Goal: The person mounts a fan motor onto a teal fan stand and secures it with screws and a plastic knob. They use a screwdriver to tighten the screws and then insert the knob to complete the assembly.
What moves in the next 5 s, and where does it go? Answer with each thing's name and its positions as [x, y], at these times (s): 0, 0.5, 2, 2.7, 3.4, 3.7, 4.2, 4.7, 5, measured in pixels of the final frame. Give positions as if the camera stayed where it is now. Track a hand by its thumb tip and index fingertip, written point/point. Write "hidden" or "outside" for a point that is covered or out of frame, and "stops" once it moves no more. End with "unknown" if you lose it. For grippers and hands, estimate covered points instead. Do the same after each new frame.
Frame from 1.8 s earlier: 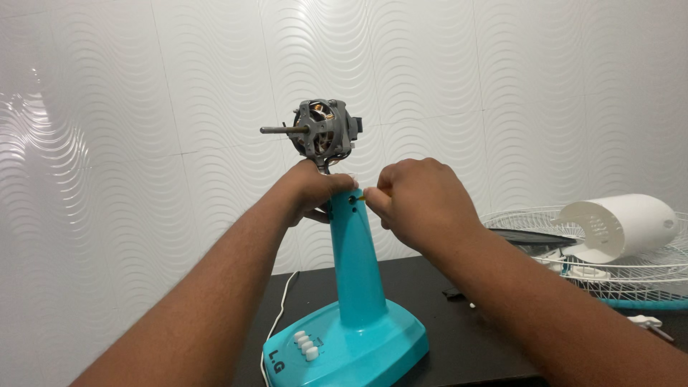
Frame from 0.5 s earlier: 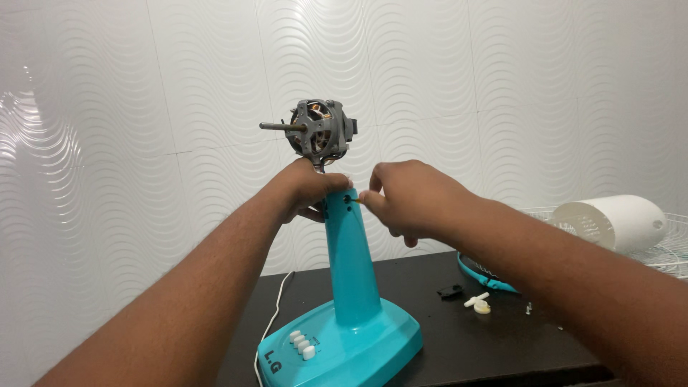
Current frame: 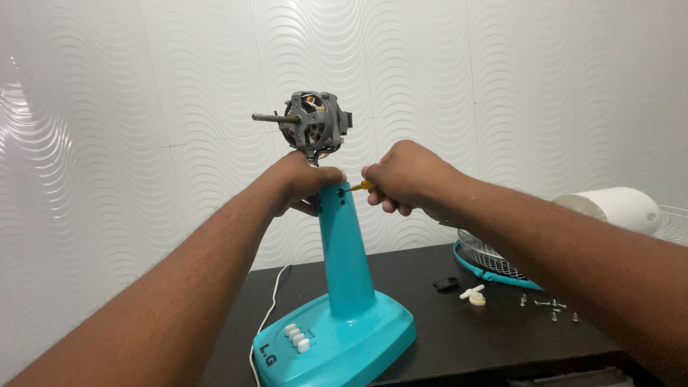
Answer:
yellow screwdriver: [364, 185] [359, 195] [354, 197] [348, 200] [350, 200] [344, 198] stops
right hand: [365, 175]/[373, 196] [360, 187]/[367, 206] [359, 210]/[372, 212] [350, 199]/[354, 216] [353, 192]/[352, 217] [357, 211]/[361, 205] [352, 198]/[346, 210] [361, 209]/[368, 213] [347, 196]/[343, 212]

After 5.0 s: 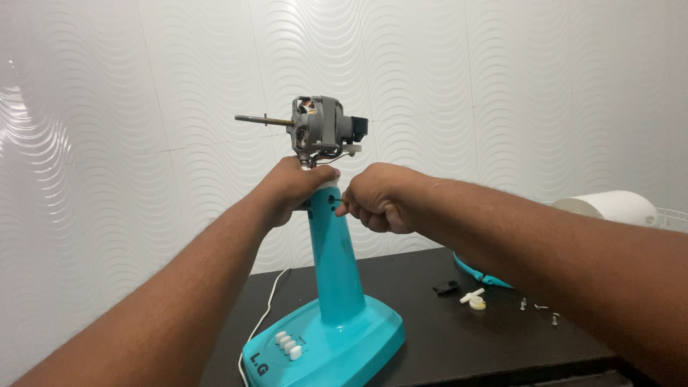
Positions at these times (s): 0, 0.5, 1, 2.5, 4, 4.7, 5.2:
teal fan stand with motor: [335, 260] [334, 258] [331, 258] [328, 252] [328, 248] [323, 248] [323, 245]
yellow screwdriver: [340, 200] [337, 201] [334, 201] hidden [407, 306] [421, 317] [421, 317]
left hand: [334, 173]/[326, 181] [331, 172]/[325, 182] [330, 171]/[323, 179] [329, 210]/[316, 187] [324, 208]/[315, 199] [312, 229]/[318, 234] [311, 227]/[317, 234]
right hand: [343, 196]/[340, 212] [352, 214]/[357, 217] [342, 198]/[336, 208] [332, 188]/[350, 192] [414, 297]/[416, 293] [462, 287]/[471, 266] [457, 294]/[471, 267]

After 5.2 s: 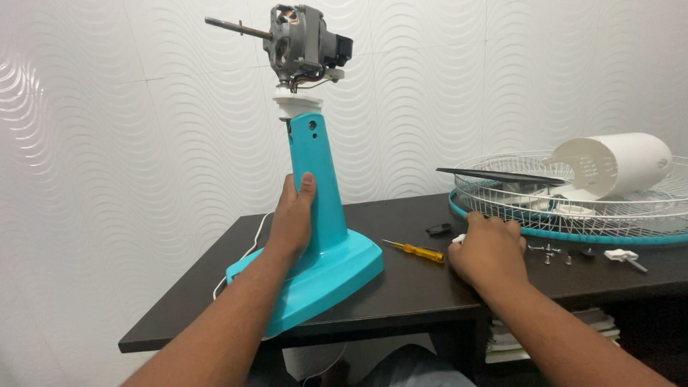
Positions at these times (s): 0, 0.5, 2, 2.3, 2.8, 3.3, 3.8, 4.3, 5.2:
round cream plastic gear: hidden hidden [420, 240] [420, 240] [416, 239] [414, 241] [410, 240] [412, 236] [404, 230]
left hand: [306, 174]/[313, 184] [308, 173]/[315, 185] [422, 259]/[404, 210] [421, 256]/[405, 206] [418, 255]/[403, 206] [421, 257]/[400, 203] [414, 252]/[396, 201] [407, 248]/[389, 205] [407, 237]/[383, 208]
right hand: [455, 248]/[471, 221] [462, 248]/[480, 223] [419, 247]/[435, 194] [418, 247]/[431, 198] [414, 245]/[428, 199] [413, 247]/[425, 202] [413, 243]/[424, 201] [414, 240]/[433, 194] [439, 217]/[441, 197]

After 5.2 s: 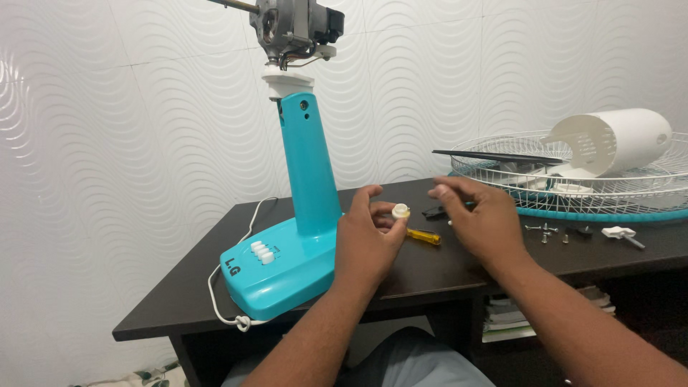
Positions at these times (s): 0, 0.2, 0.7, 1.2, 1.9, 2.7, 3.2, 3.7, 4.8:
round cream plastic gear: [401, 212] [402, 213] [405, 214] [401, 216] [404, 218] [409, 223] [411, 224] [408, 223] [410, 216]
white plastic pin shaft: [450, 223] [450, 223] [445, 211] [439, 199] [440, 198] [430, 206] [427, 207] [425, 206] [419, 214]
left hand: [404, 218]/[379, 190] [405, 221]/[381, 192] [408, 222]/[391, 196] [405, 222]/[388, 197] [405, 225]/[391, 200] [410, 231]/[399, 205] [412, 232]/[401, 206] [411, 231]/[400, 205] [409, 229]/[402, 198]
right hand: [437, 198]/[438, 178] [462, 210]/[455, 194] [462, 230]/[451, 220] [447, 197]/[454, 181] [451, 193]/[444, 183] [441, 197]/[446, 188] [435, 204]/[437, 196] [436, 205]/[433, 194] [416, 223]/[420, 215]

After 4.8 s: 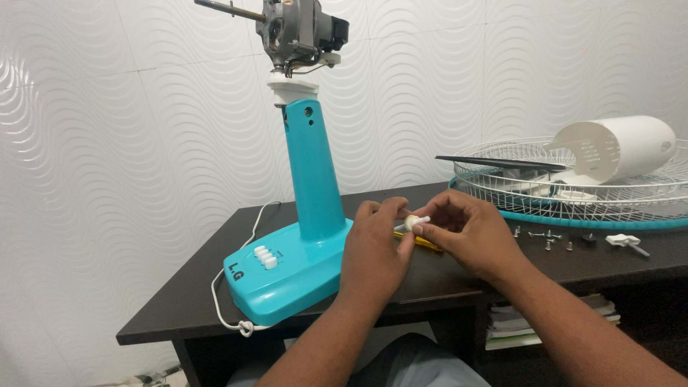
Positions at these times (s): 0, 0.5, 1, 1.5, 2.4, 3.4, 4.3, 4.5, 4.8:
round cream plastic gear: [412, 223] [415, 210] [421, 214] [439, 219] [436, 233] stops
white plastic pin shaft: [420, 220] [415, 210] [421, 214] [439, 219] [436, 233] stops
white wing knob bolt: [626, 242] [626, 242] [626, 242] [626, 242] hidden [624, 194] [317, 112] [316, 108] [307, 115]
left hand: [411, 235]/[404, 204] [369, 196]/[359, 169] [305, 190]/[278, 187] [331, 210]/[298, 197] [330, 212]/[296, 199] [328, 208]/[279, 187] [308, 106]/[321, 128] [310, 106]/[323, 131] [307, 115]/[323, 139]
right hand: [418, 229]/[421, 221] [422, 217]/[428, 211] [425, 218]/[433, 214] [441, 221]/[451, 214] [585, 212]/[587, 205] [614, 208]/[610, 195] [322, 134]/[333, 125] [325, 136]/[334, 131] [323, 137]/[320, 126]

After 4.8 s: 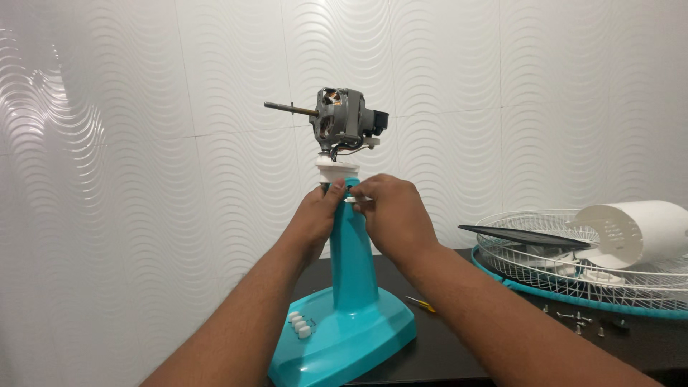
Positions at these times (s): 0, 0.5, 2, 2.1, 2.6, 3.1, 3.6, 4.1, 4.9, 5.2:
teal fan stand with motor: [353, 253] [353, 255] [351, 257] [351, 258] [353, 255] [336, 259] [335, 259] [336, 255] [339, 248] [340, 249]
yellow screwdriver: [425, 305] [425, 305] [425, 305] [425, 305] [425, 305] [425, 305] [425, 305] [428, 275] [367, 183] hidden
white wing knob bolt: [351, 198] [356, 201] [356, 203] [356, 201] [386, 189] [505, 307] [507, 314] [509, 320] hidden hidden
left hand: [340, 178]/[352, 198] [334, 182]/[348, 198] [332, 185]/[342, 188] [331, 185]/[341, 189] [334, 184]/[346, 193] [306, 185]/[335, 191] [306, 185]/[336, 196] [309, 182]/[340, 194] [316, 178]/[331, 194] [317, 178]/[329, 195]
right hand: [355, 202]/[353, 191] [348, 204]/[357, 194] [359, 184]/[355, 218] [365, 186]/[348, 218] [370, 195]/[376, 192] [491, 310]/[509, 307] [447, 293]/[454, 278] [413, 273]/[426, 271] [347, 193]/[351, 182] [343, 192]/[347, 183]

